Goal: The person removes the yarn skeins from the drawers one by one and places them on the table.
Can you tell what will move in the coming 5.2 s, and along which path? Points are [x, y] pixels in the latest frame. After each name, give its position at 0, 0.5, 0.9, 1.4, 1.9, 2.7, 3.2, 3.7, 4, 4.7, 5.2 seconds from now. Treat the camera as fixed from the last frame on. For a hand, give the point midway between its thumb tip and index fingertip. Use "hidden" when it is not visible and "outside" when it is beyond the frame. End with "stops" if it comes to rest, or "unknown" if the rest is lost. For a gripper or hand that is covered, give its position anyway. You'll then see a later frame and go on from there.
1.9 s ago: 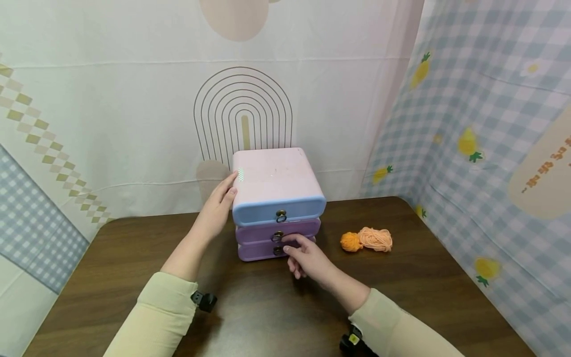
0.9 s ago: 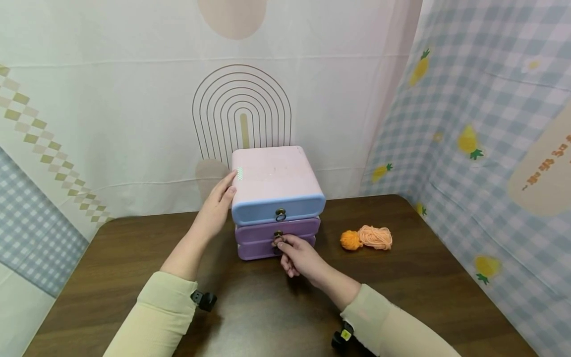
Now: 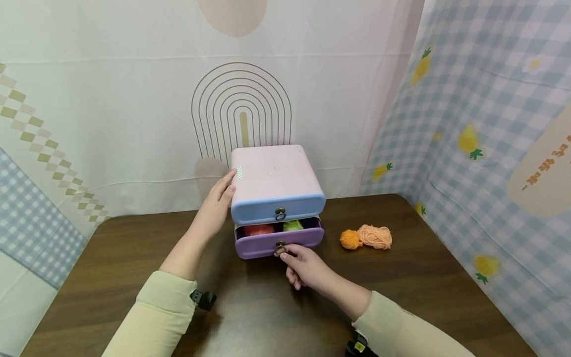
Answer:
purple drawer with ring pull: [279, 241] [280, 247] [281, 254] [283, 260] stops
right hand: [280, 254] [281, 264] [283, 274] [285, 282] [285, 283] [285, 283] [286, 285] [290, 286] [291, 289] [298, 266] [303, 246]

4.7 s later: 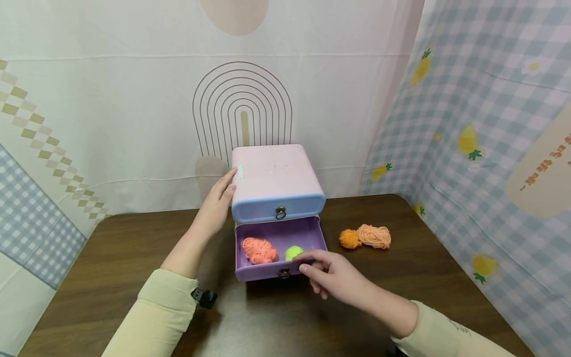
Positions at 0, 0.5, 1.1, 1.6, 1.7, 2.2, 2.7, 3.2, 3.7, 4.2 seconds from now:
neon green yarn ball: [294, 254] [294, 254] [294, 254] [295, 254] [296, 254] [293, 254] [292, 250] [298, 240] [328, 234] [353, 246]
right hand: [297, 264] [303, 244] [298, 246] [297, 252] [297, 252] [295, 255] [295, 249] [301, 241] [331, 234] [356, 244]

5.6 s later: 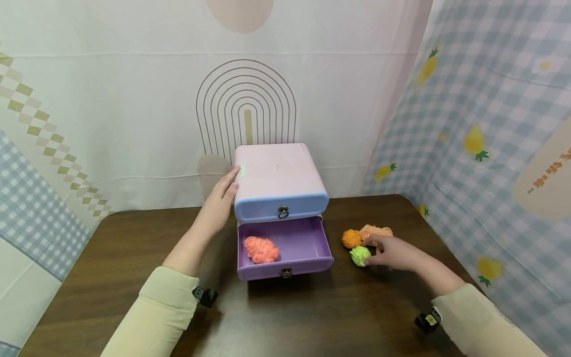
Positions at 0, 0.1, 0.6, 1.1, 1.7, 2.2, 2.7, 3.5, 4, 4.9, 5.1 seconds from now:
coral pink yarn skein: [261, 250] [261, 250] [261, 250] [261, 250] [261, 250] [261, 250] [261, 250] [258, 251] [258, 253] [275, 238] [287, 233]
right hand: [363, 253] [363, 251] [359, 244] [343, 236] [305, 241] [285, 245] [269, 247] [264, 253] [265, 252] [279, 240] [290, 237]

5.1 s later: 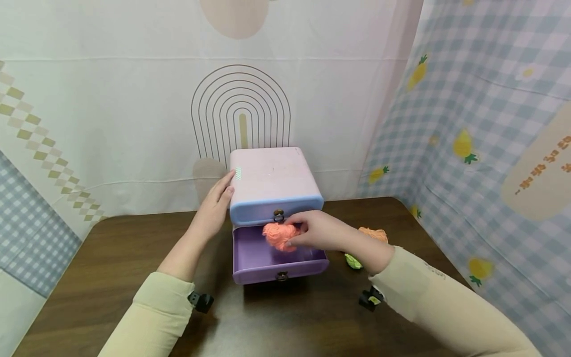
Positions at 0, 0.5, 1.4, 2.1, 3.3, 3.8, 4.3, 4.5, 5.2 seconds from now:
coral pink yarn skein: [282, 236] [326, 231] [383, 253] [382, 259] stops
right hand: [285, 240] [329, 233] [386, 252] [385, 255] [367, 258] [348, 274] [322, 283] [312, 287] [293, 289]

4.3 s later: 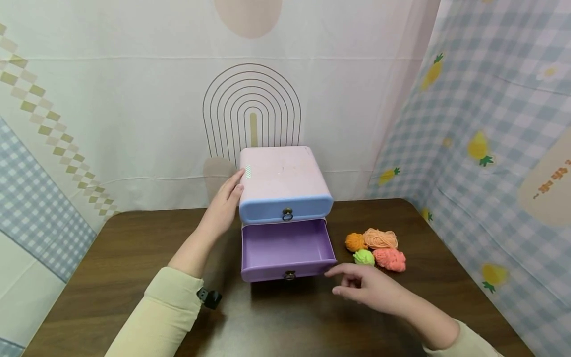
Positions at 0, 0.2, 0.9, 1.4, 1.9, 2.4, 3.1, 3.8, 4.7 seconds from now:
purple drawer with ring pull: [289, 264] [289, 264] [289, 264] [289, 264] [288, 264] [288, 264] [288, 257] [283, 232] [284, 231]
right hand: [330, 284] [319, 287] [300, 289] [295, 289] [289, 287] [289, 284] [288, 274] [284, 243] [288, 252]

